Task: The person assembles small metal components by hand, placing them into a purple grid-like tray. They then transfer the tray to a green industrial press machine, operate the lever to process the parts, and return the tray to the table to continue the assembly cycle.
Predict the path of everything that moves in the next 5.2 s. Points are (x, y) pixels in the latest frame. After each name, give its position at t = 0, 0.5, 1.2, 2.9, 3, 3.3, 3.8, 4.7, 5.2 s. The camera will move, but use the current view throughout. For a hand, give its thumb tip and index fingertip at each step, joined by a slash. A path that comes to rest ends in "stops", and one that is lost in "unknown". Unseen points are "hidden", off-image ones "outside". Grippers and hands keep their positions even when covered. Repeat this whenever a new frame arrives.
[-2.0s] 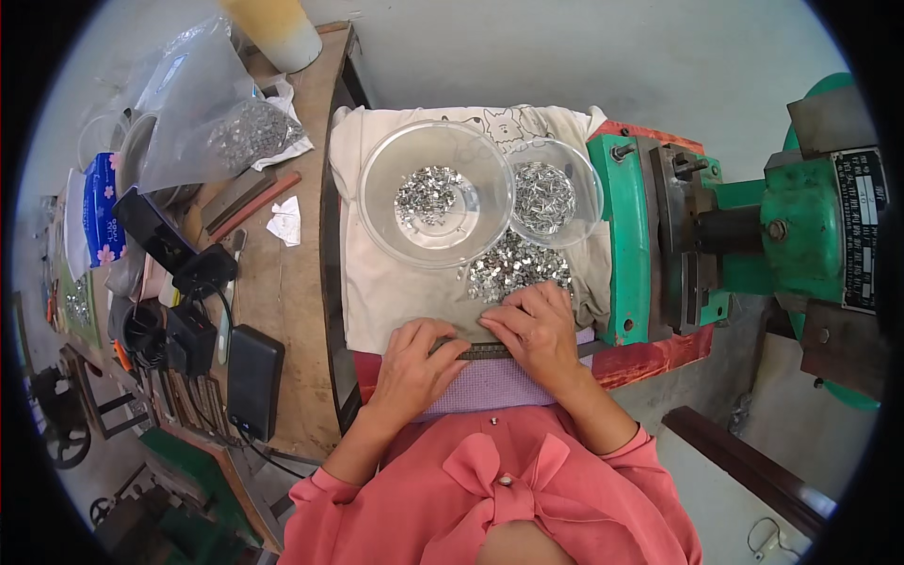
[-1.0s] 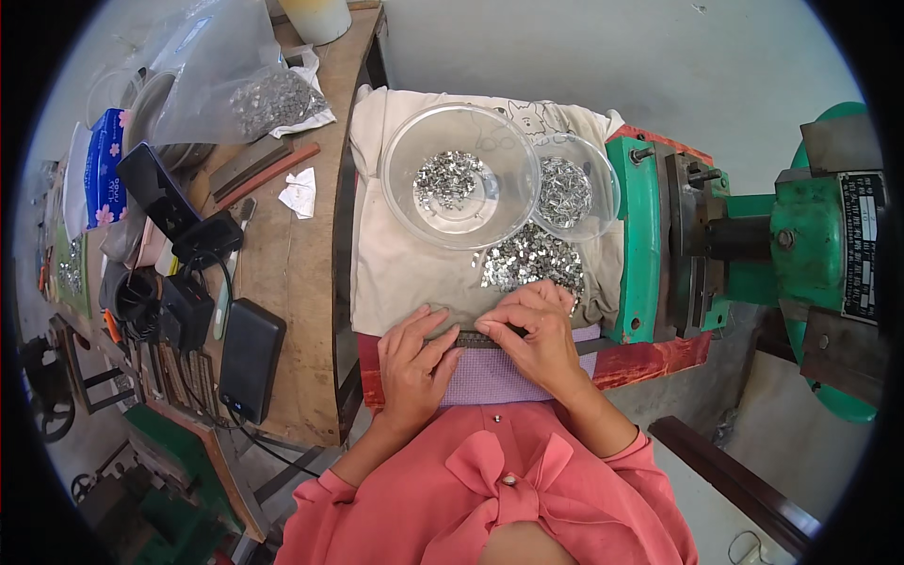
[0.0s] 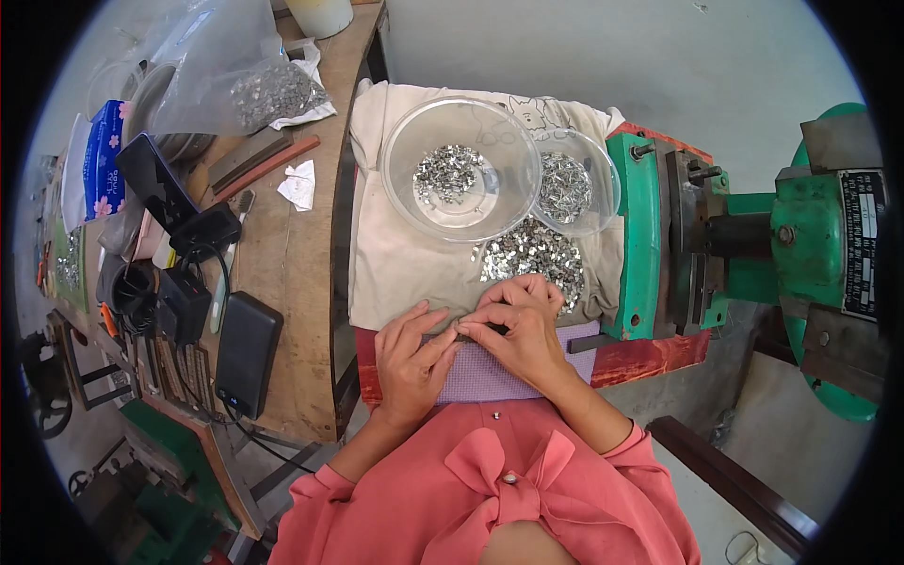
right hand: (464, 331)/(468, 322) (465, 331)/(468, 321) (462, 330)/(469, 320) (491, 334)/(498, 325) (492, 334)/(499, 325) (496, 335)/(502, 324) (499, 336)/(507, 326) (511, 335)/(517, 327) (514, 335)/(520, 327)

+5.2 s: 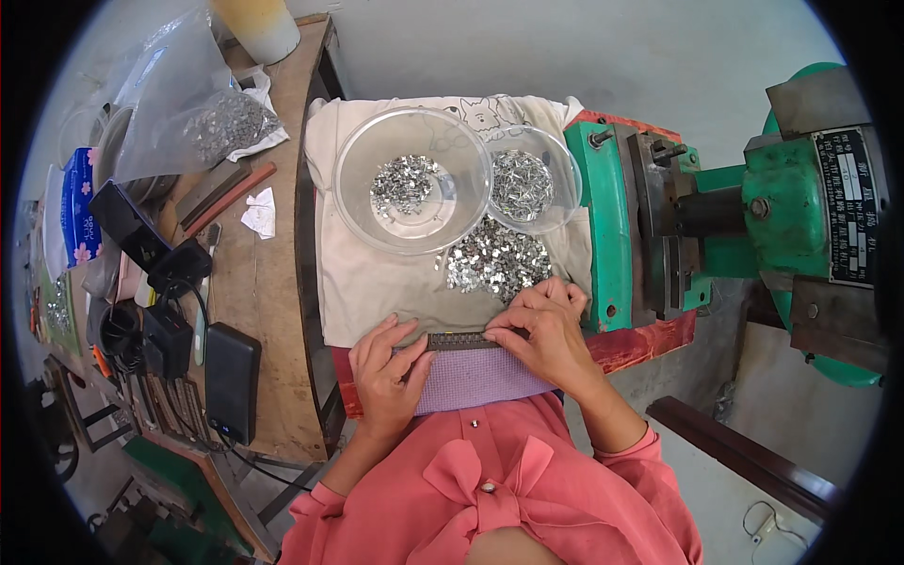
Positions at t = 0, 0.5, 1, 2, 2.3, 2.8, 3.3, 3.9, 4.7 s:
right hand: (489, 338)/(495, 329) (504, 337)/(507, 329) (453, 336)/(457, 324) (510, 332)/(512, 326) (508, 336)/(512, 330) (509, 336)/(511, 329) (462, 340)/(462, 326) (440, 340)/(444, 330) (602, 314)/(607, 294)

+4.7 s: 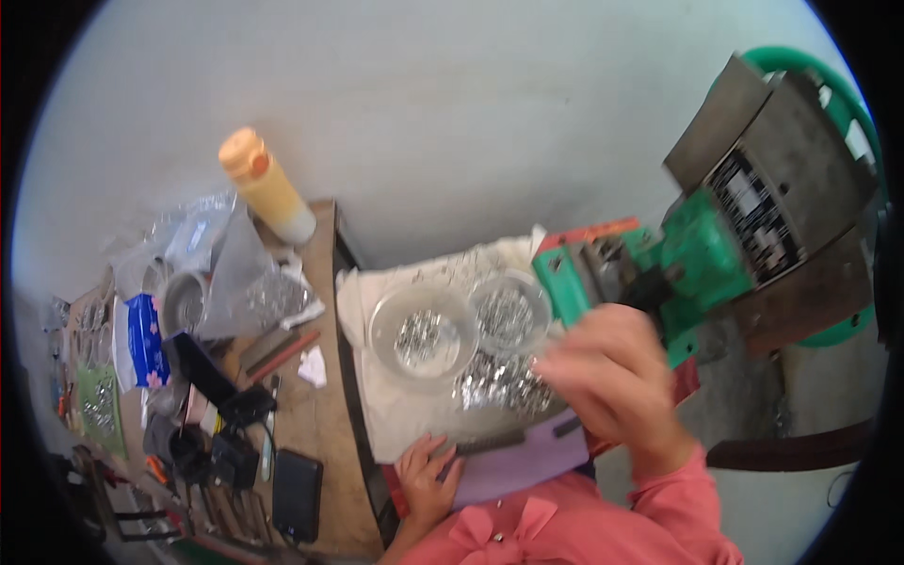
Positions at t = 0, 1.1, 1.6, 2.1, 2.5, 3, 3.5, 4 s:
flat gray metal cover strip: (569, 425) (569, 425) (569, 425) (569, 425) (569, 425) (576, 427) (498, 441) (489, 441)
right hand: (569, 398)/(563, 385) outside outside (596, 442)/(608, 420) (591, 443)/(605, 417) (593, 447)/(597, 428) (527, 454)/(523, 435) (517, 455)/(512, 435)

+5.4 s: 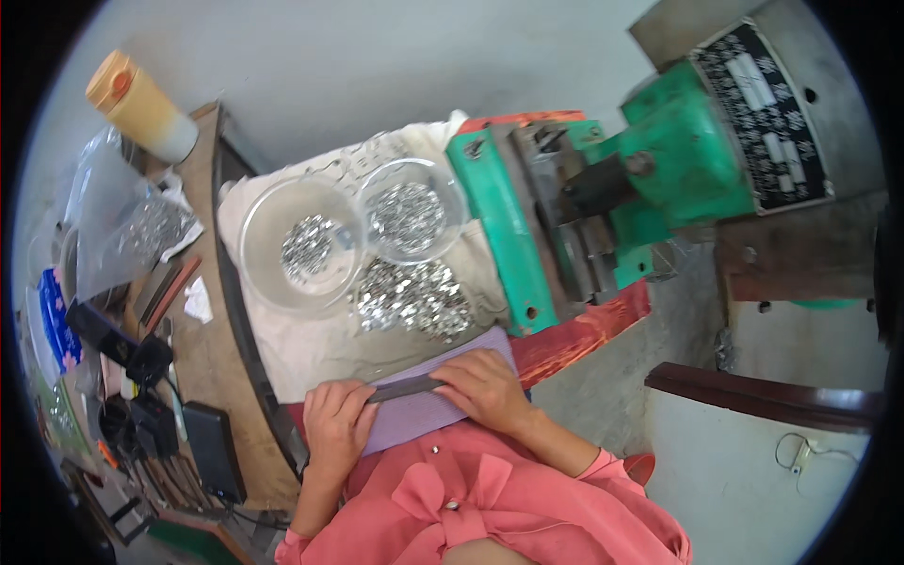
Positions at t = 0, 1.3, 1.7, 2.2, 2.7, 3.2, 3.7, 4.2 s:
perforated dark metal jig bar: (400, 391) (587, 317) (578, 285) (581, 262) (578, 257) (564, 262) (562, 265) (558, 233)
flat gray metal cover strip: (404, 387) (593, 323) (584, 289) (585, 262) (582, 257) (568, 262) (565, 263) (561, 231)
left hand: (373, 408)/(370, 392) (578, 289)/(579, 278) (555, 310)/(583, 277) (556, 311)/(584, 277) (554, 319)/(585, 282) (560, 310)/(546, 226) (568, 308)/(548, 222) (564, 268)/(545, 190)
right hand: (441, 390)/(439, 374) (583, 333)/(600, 326) (580, 304)/(591, 288) (594, 254)/(595, 244) (596, 249)/(592, 242) (699, 280)/(699, 269) (832, 283)/(839, 275) unknown

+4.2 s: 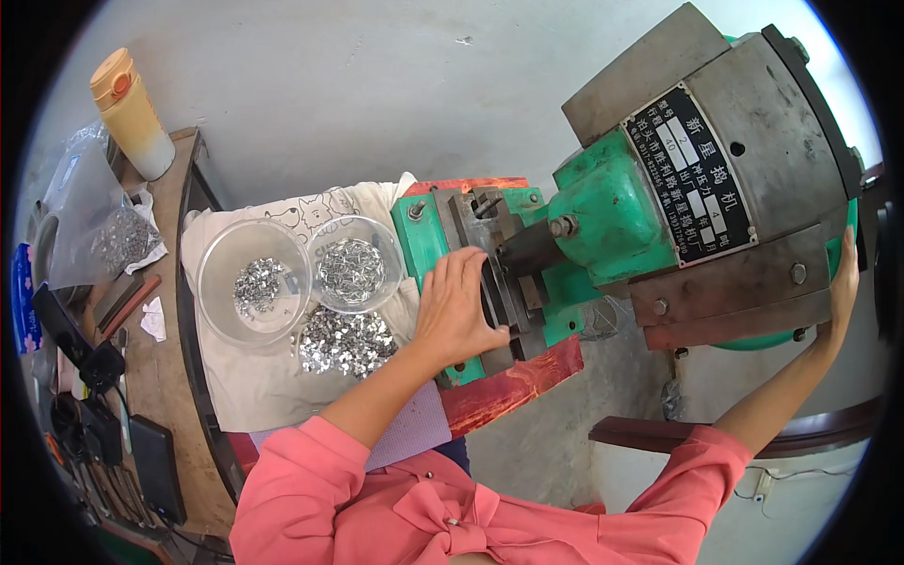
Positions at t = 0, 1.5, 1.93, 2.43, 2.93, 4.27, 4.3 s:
perforated dark metal jig bar: (493, 294) (496, 280) (498, 283) (494, 279) (492, 322) (507, 338) (507, 336)
flat gray metal cover strip: (496, 292) (499, 279) (501, 282) (497, 278) (495, 321) (510, 337) (510, 335)
green press handwheel: (836, 257) (852, 246) (849, 266) (842, 257) (843, 257) (760, 341) (760, 341)
left hand: (497, 327)/(483, 254) (497, 312)/(485, 239) (500, 314)/(488, 241) (496, 311)/(481, 237) (494, 352)/(484, 278) (486, 377)/(508, 319) (487, 376)/(508, 318)
right hand: (851, 231)/(838, 233) (854, 234)/(845, 227) (812, 303)/(822, 295) (791, 315)/(797, 305) (838, 279)/(819, 275) (547, 330)/(539, 324) (541, 326)/(533, 320)

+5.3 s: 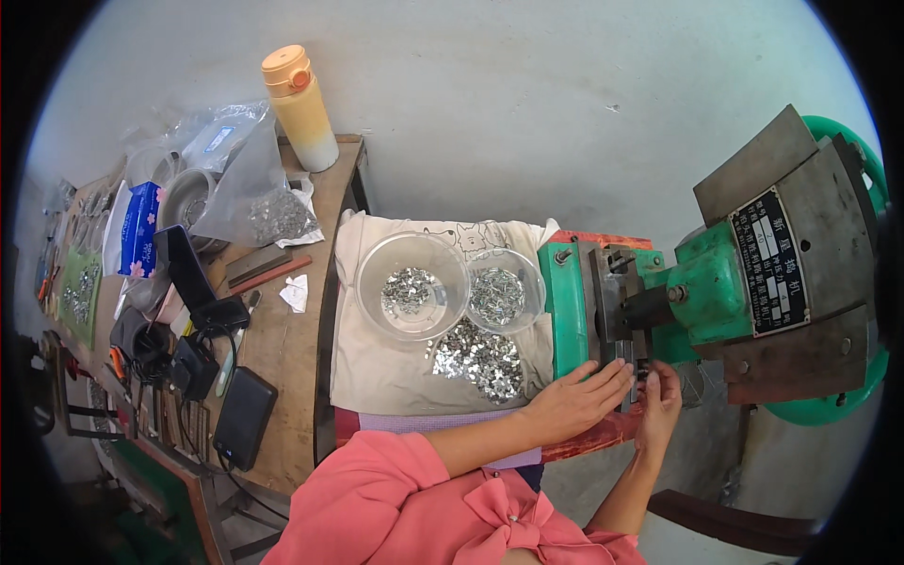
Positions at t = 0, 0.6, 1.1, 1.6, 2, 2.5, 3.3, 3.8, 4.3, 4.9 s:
perforated dark metal jig bar: (626, 371) (623, 395) (624, 424) (567, 424) (471, 317) (413, 274) (457, 444) (441, 442) stops
flat gray metal cover strip: (629, 369) (623, 398) (625, 431) (563, 426) (458, 310) (486, 344) (529, 424) (503, 408) stops
left hand: (600, 406)/(627, 378) (602, 410)/(628, 384) (605, 438)/(626, 417) (564, 413)/(563, 404) (458, 336)/(465, 309) (410, 294)/(409, 268) (443, 443)/(445, 439) (423, 451)/(418, 433) stops
right hand: (650, 372)/(650, 371) (614, 416)/(623, 426) (623, 439)/(629, 425) (581, 441)/(587, 423) (502, 324)/(510, 285) (512, 359)/(513, 339) (555, 431)/(565, 420) (447, 419)/(450, 411) (436, 415)/(443, 412) (453, 402)/(456, 396)

